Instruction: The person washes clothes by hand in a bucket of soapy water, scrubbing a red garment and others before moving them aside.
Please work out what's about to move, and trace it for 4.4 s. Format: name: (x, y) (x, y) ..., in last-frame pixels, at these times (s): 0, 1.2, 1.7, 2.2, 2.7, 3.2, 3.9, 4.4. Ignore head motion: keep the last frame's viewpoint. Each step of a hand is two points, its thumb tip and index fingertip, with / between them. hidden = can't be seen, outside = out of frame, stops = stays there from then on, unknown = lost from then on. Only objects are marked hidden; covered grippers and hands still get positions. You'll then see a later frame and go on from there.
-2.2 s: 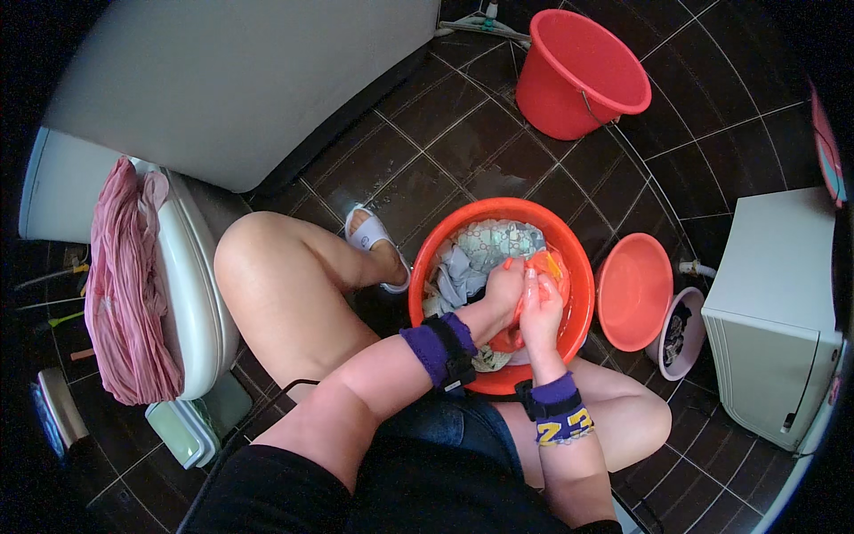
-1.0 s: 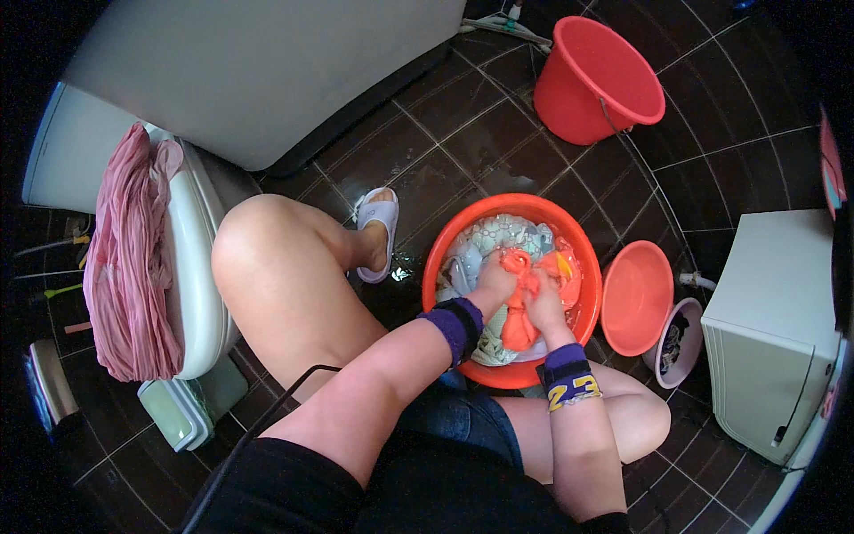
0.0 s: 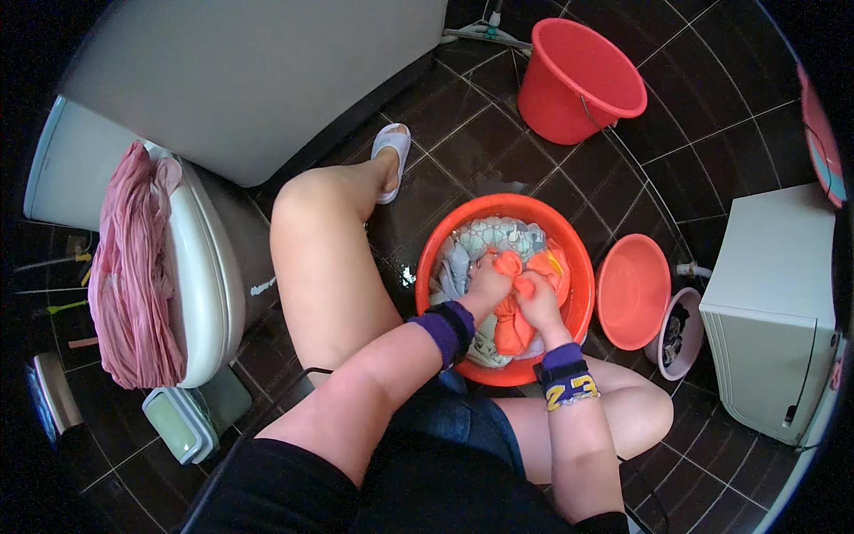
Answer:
orange-red garment: (520, 294) (526, 294) (526, 290) (551, 293) (540, 298) (593, 311) (510, 295) (521, 292)
left hand: (504, 275)/(489, 252) (516, 255)/(513, 257) (507, 287)/(496, 253) (554, 285)/(549, 265) (551, 335)/(544, 310) (534, 251)/(538, 246) (508, 273)/(500, 253) (510, 246)/(488, 242)
right hand: (517, 291)/(522, 276) (544, 261)/(537, 262) (520, 292)/(522, 275) (573, 287)/(582, 274) (581, 271)/(570, 264) (649, 328)/(634, 298) (514, 287)/(518, 256) (530, 280)/(528, 265)

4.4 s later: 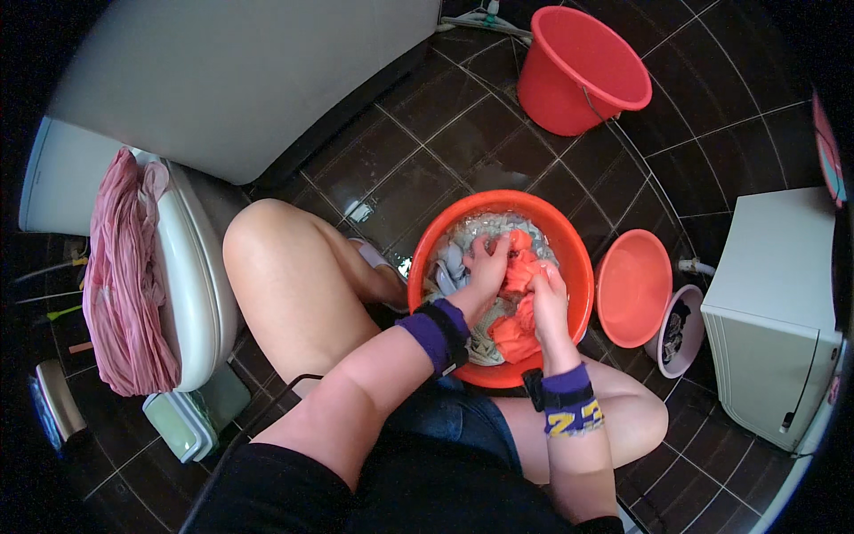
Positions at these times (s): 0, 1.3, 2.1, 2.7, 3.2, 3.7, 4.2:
orange-red garment: (520, 291) (512, 285) (507, 280) (507, 286) (509, 301) (499, 296) (494, 297)
left hand: (510, 243)/(488, 237) (504, 261)/(489, 243) (498, 264)/(477, 245) (508, 237)/(505, 237) (500, 249)/(515, 251) (496, 306)/(495, 255) (480, 308)/(491, 269)
right hand: (531, 280)/(528, 264) (516, 274)/(527, 255) (508, 282)/(517, 265) (480, 298)/(494, 294) (525, 255)/(523, 271) (511, 309)/(511, 280) (505, 301)/(501, 285)

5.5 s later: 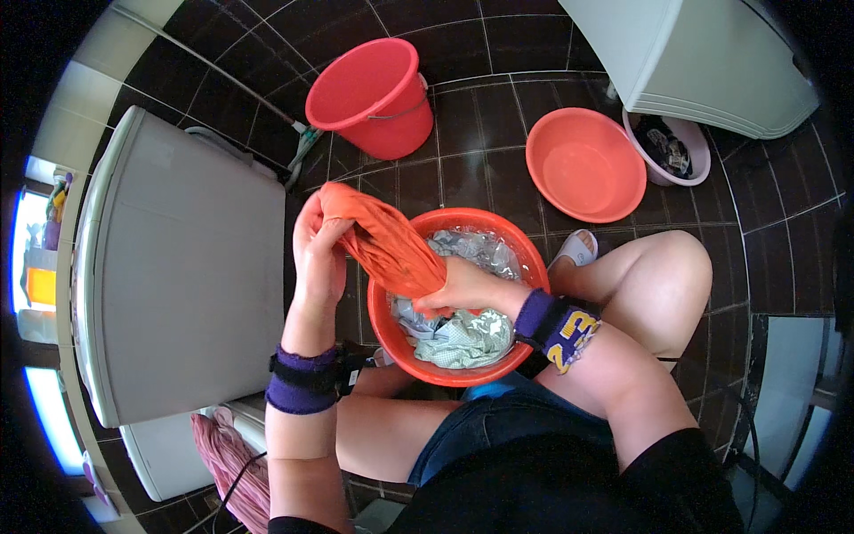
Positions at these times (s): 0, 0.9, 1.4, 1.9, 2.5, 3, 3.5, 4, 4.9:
orange-red garment: (390, 244) (430, 271) (434, 273) (426, 279) (436, 295) (442, 261) (435, 265) (436, 283) (457, 283)
left hand: (351, 219)/(353, 194) (421, 259)/(409, 258) (414, 254)/(429, 255) (384, 252)/(397, 247) (409, 315)/(413, 331) (433, 275)/(417, 255) (418, 269)/(421, 265) (406, 257)/(421, 257) (452, 303)/(438, 253)
right hand: (423, 305)/(418, 283) (449, 282)/(441, 266) (408, 300)/(424, 297) (436, 255)/(446, 249) (408, 268)/(408, 265) (464, 286)/(460, 257) (458, 286)/(445, 255) (407, 312)/(413, 300) (468, 295)/(458, 252)

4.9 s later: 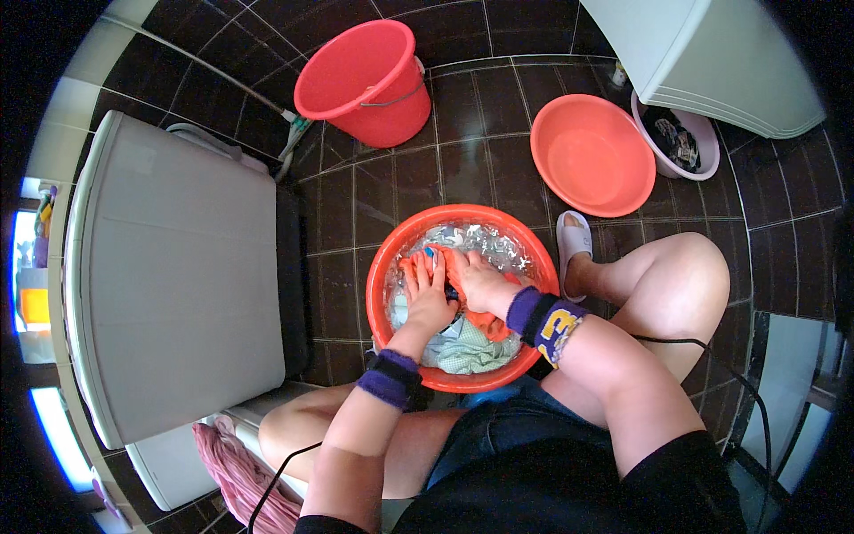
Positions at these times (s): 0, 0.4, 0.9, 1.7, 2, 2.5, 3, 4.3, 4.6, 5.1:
orange-red garment: (458, 283) (467, 288) (432, 280) (418, 257) (422, 263) (419, 269) (408, 294) (384, 321) (403, 306) (395, 298)
left hand: (452, 303)/(437, 252) (461, 305)/(442, 266) (448, 290)/(431, 250) (391, 249)/(402, 225) (391, 245)/(399, 227) (371, 247)/(404, 246) (383, 241)/(391, 240) (355, 242)/(401, 238) (346, 283)/(377, 249) (395, 229)/(393, 250)
right hand: (469, 295)/(457, 251) (462, 287)/(454, 263) (438, 295)/(432, 251) (438, 287)/(421, 255) (430, 297)/(421, 252) (421, 293)/(417, 297) (411, 303)/(411, 322) (407, 295)/(381, 330) (434, 271)/(392, 293) (397, 291)/(391, 311)

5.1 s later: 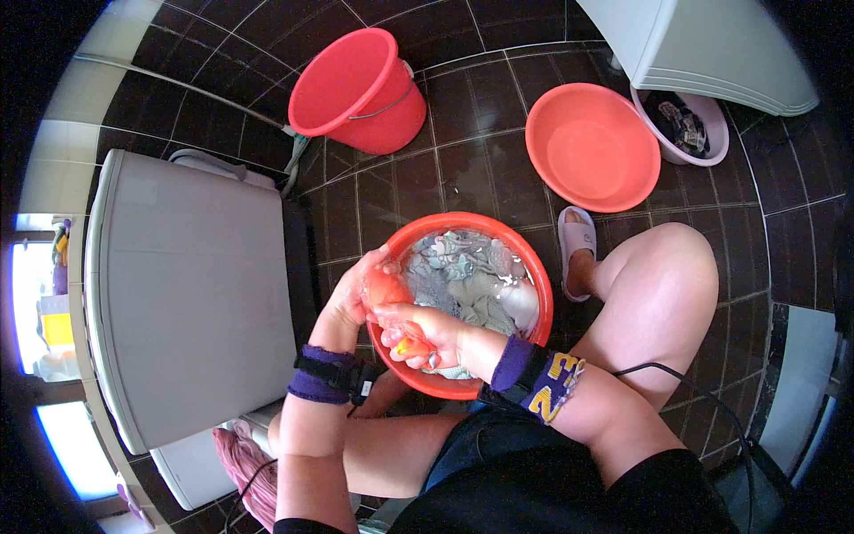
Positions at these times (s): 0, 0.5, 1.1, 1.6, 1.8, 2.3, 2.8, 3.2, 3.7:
orange-red garment: (392, 307) (405, 303) (435, 300) (427, 233) (367, 143) (325, 118) stops
pale green patterned garment: (462, 255) (462, 255) (462, 255) (462, 255) (462, 255) (462, 255) (423, 271) (430, 279) (458, 294)
left hand: (382, 243)/(380, 265) (408, 242)/(411, 260) (424, 254)/(423, 266) (360, 212)/(375, 205) (346, 207)/(361, 197) (392, 230)/(398, 221) (432, 271)/(428, 253) (457, 309)/(466, 293) (491, 347)/(495, 342)
right hand: (382, 306)/(379, 324) (392, 306)/(390, 315) (419, 310)/(423, 314) (417, 228)/(412, 242) (351, 132)/(344, 151) (370, 145)/(370, 164) (452, 234)/(451, 226) (469, 276)/(450, 258) (507, 329)/(513, 321)

